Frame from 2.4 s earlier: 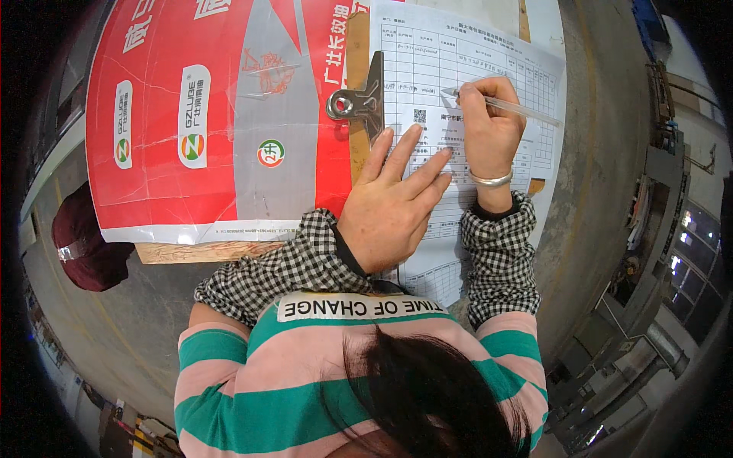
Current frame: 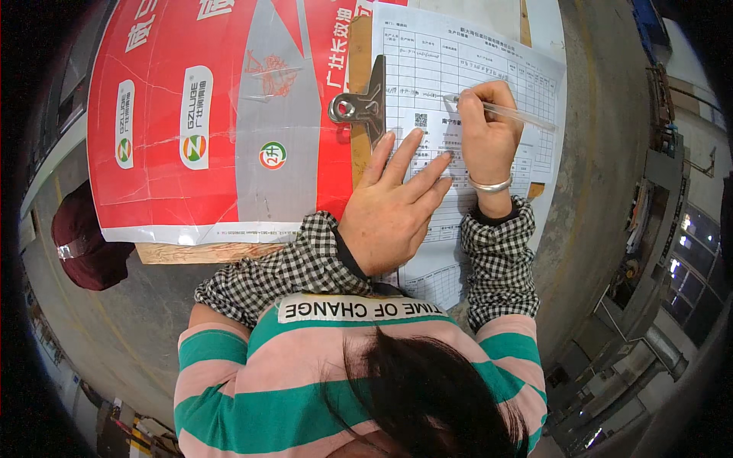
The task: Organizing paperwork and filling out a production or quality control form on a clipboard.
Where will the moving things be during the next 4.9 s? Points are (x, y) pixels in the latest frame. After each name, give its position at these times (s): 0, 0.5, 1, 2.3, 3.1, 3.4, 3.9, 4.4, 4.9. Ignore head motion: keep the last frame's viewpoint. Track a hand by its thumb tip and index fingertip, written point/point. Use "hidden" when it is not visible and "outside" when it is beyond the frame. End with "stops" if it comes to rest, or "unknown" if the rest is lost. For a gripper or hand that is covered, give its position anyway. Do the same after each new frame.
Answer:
clear plastic pen: (499, 110) (540, 107) (503, 114) (500, 118) (503, 118) (506, 118) (503, 118) (505, 118) (510, 114)
right hand: (466, 91)/(468, 100) (512, 85)/(511, 96) (466, 97)/(470, 106) (464, 98)/(468, 105) (469, 98)/(473, 107) (472, 98)/(475, 107) (470, 99)/(472, 106) (471, 99)/(474, 107) (476, 95)/(477, 103)

